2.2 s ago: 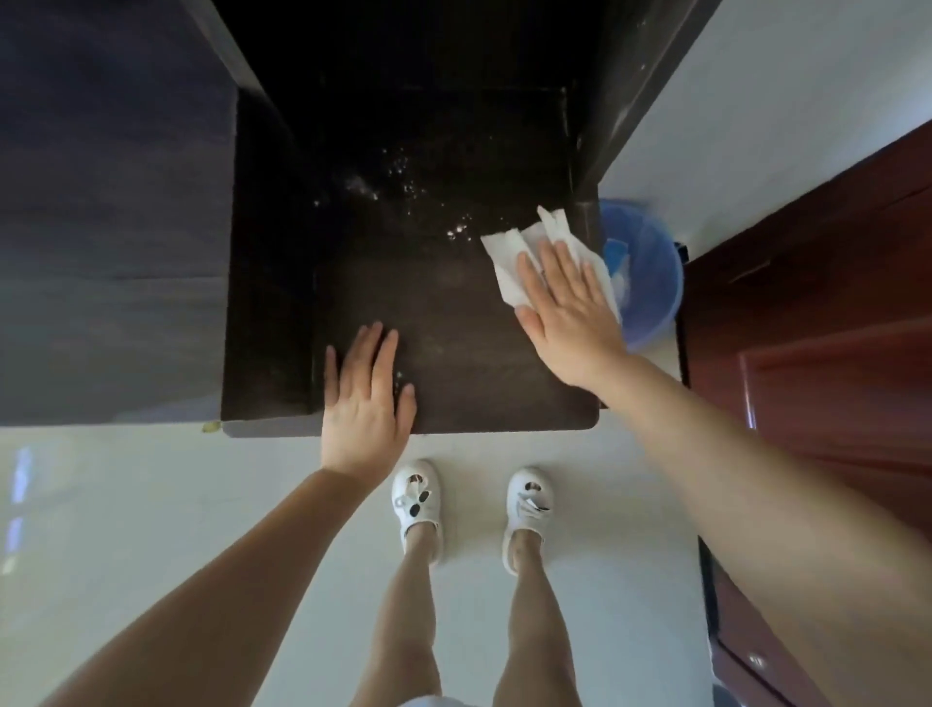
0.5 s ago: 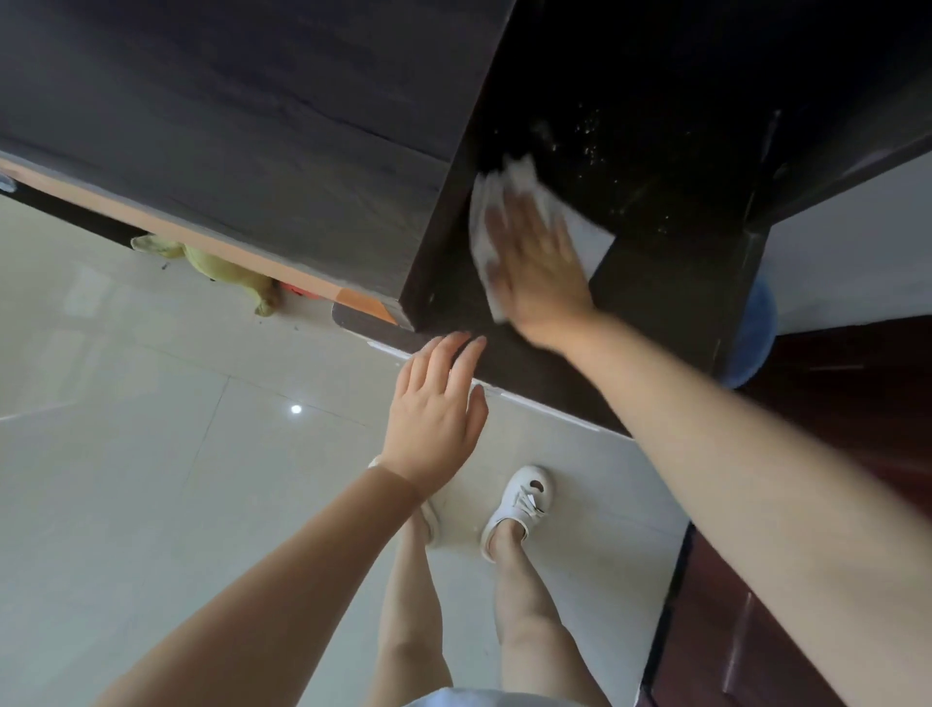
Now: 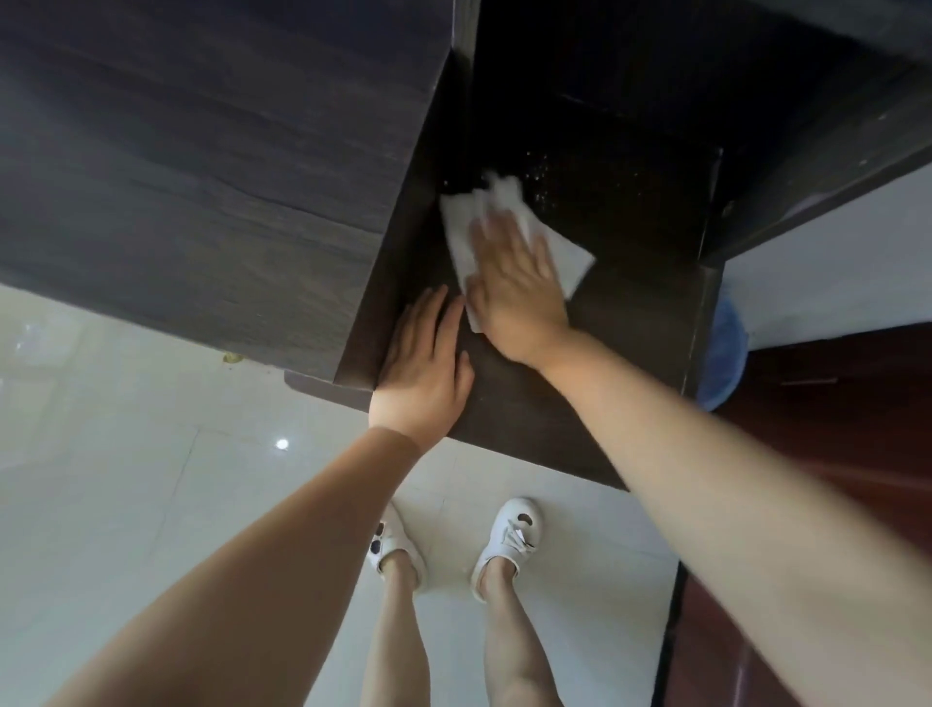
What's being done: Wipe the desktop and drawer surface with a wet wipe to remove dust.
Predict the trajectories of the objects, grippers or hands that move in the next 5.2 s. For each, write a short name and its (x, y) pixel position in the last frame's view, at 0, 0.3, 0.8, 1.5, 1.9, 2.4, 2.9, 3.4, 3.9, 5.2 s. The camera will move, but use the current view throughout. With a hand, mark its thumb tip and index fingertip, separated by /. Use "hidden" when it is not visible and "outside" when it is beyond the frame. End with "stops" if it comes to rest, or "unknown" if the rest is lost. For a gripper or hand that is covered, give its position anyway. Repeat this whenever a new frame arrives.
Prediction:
white wet wipe: (507, 245) (653, 214) (606, 199) (483, 235) (631, 204) (623, 149) (680, 178) (673, 174) (623, 213) (422, 419)
left hand: (460, 347)/(450, 299) (461, 349)/(453, 309) (462, 347)/(452, 307) (463, 348)/(453, 305) (460, 347)/(452, 307) (462, 348)/(454, 305) (461, 346)/(453, 307) (461, 350)/(453, 309) (454, 363)/(452, 320) (266, 457)/(281, 398)
right hand: (478, 275)/(483, 220) (624, 222)/(658, 184) (577, 223)/(584, 172) (457, 269)/(442, 228) (600, 221)/(619, 174) (595, 164)/(600, 121) (645, 191)/(705, 157) (632, 189)/(668, 157) (594, 224)/(609, 181) (432, 446)/(382, 416)

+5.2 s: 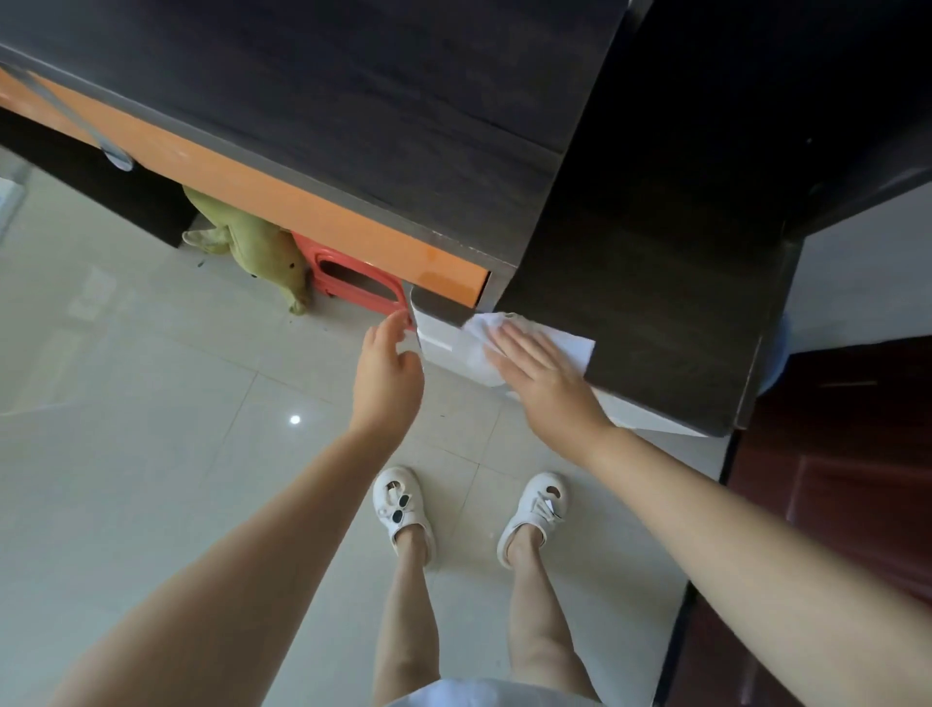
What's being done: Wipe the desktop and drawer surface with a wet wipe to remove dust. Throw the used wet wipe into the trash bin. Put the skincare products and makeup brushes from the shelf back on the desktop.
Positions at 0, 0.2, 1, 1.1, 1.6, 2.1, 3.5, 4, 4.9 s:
white wet wipe: (527, 346) (650, 390) (697, 337) (674, 356) outside outside hidden hidden hidden
left hand: (396, 359)/(408, 311) (492, 380)/(511, 359) (554, 342)/(552, 303) (564, 338)/(558, 297) (827, 331)/(820, 304) outside/(923, 401) outside outside unknown
right hand: (537, 368)/(489, 341) (648, 423)/(613, 385) (672, 364)/(675, 324) (670, 388)/(644, 343) outside outside outside outside unknown

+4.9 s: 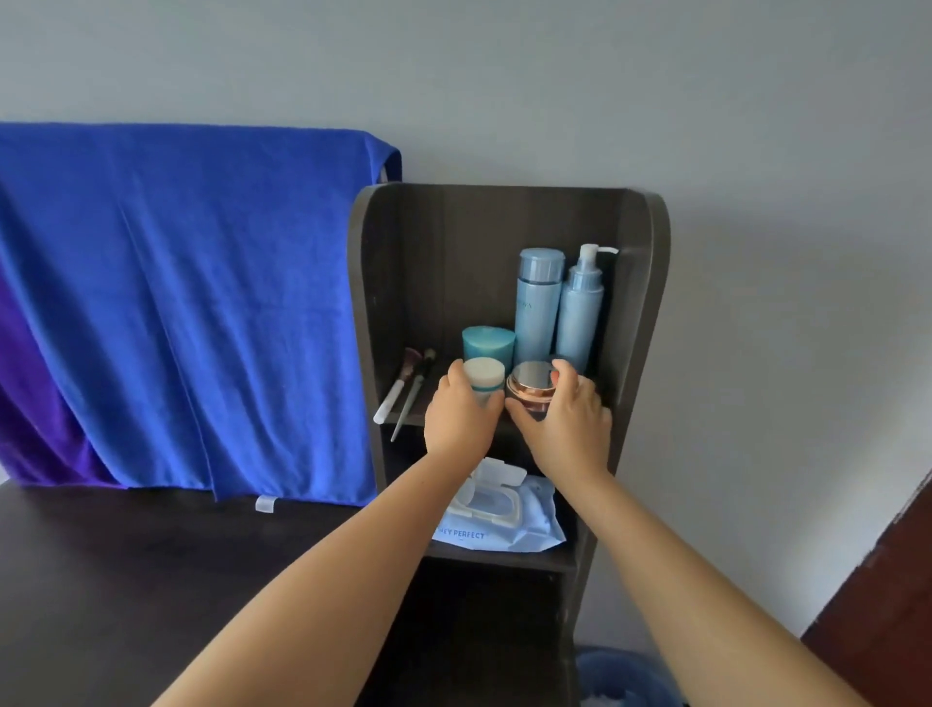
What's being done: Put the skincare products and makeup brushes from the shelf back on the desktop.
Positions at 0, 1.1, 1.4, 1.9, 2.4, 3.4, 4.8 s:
small white cream jar: (484, 378) (297, 541) (318, 524) (329, 511) stops
glass jar with rose-gold lid: (532, 386) (341, 549) (365, 526) stops
round teal jar: (488, 346) (488, 346) (488, 346) (488, 346) (488, 346) (480, 398) (314, 527)
small square bottle with black cap: hidden (550, 378) (550, 378) (550, 378) (550, 378) (559, 426) (360, 560)
left hand: (499, 387)/(463, 360) (307, 551)/(298, 525) (330, 528)/(319, 513) (301, 516)/(298, 489) (479, 365)/(472, 314) (510, 431)/(474, 369) (304, 523)/(287, 486)
right hand: (511, 401)/(558, 362) (315, 560)/(359, 530) (346, 529)/(389, 511) (325, 534)/(361, 498) (537, 398)/(539, 375) (545, 434)/(563, 413) (334, 556)/(345, 528)

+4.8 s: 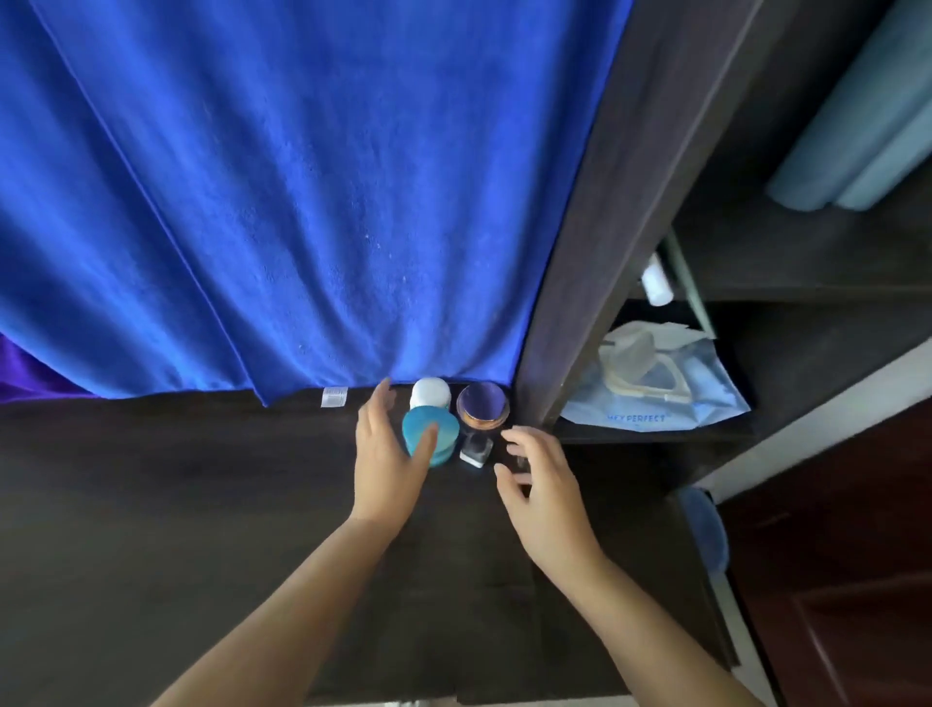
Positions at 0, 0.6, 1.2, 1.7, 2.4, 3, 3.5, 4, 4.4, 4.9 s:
white-handled makeup brush: (655, 280) (655, 280) (677, 307) (337, 448) (367, 445) (386, 427) (386, 427) (386, 427) hidden hidden
green-handled makeup brush: (689, 284) (677, 243) (805, 283) (403, 462) (391, 454) (413, 418) (413, 418) (413, 418) hidden hidden
light blue bottle with round cap: (845, 117) (845, 117) (845, 117) (845, 117) (845, 117) (845, 117) (880, 66) (843, 115) (477, 422) (250, 417)
light blue pump bottle: (894, 153) (894, 153) (894, 153) (894, 153) (894, 153) (894, 153) outside outside (722, 427) (351, 424)
left hand: (431, 427)/(387, 381) (658, 262)/(645, 338) (654, 403)/(671, 440) (326, 500)/(330, 532) (371, 486)/(347, 495) (883, 315)/(892, 262) (921, 131)/(858, 81) (931, 186)/(877, 105) (527, 510)/(509, 456) (248, 466)/(229, 429)
right hand: (497, 467)/(500, 430) (699, 215)/(696, 210) (806, 324)/(803, 323) (403, 474)/(407, 476) (388, 451)/(404, 453) outside/(919, 251) (910, 139)/outside outside (670, 530)/(742, 477) (305, 465)/(334, 430)

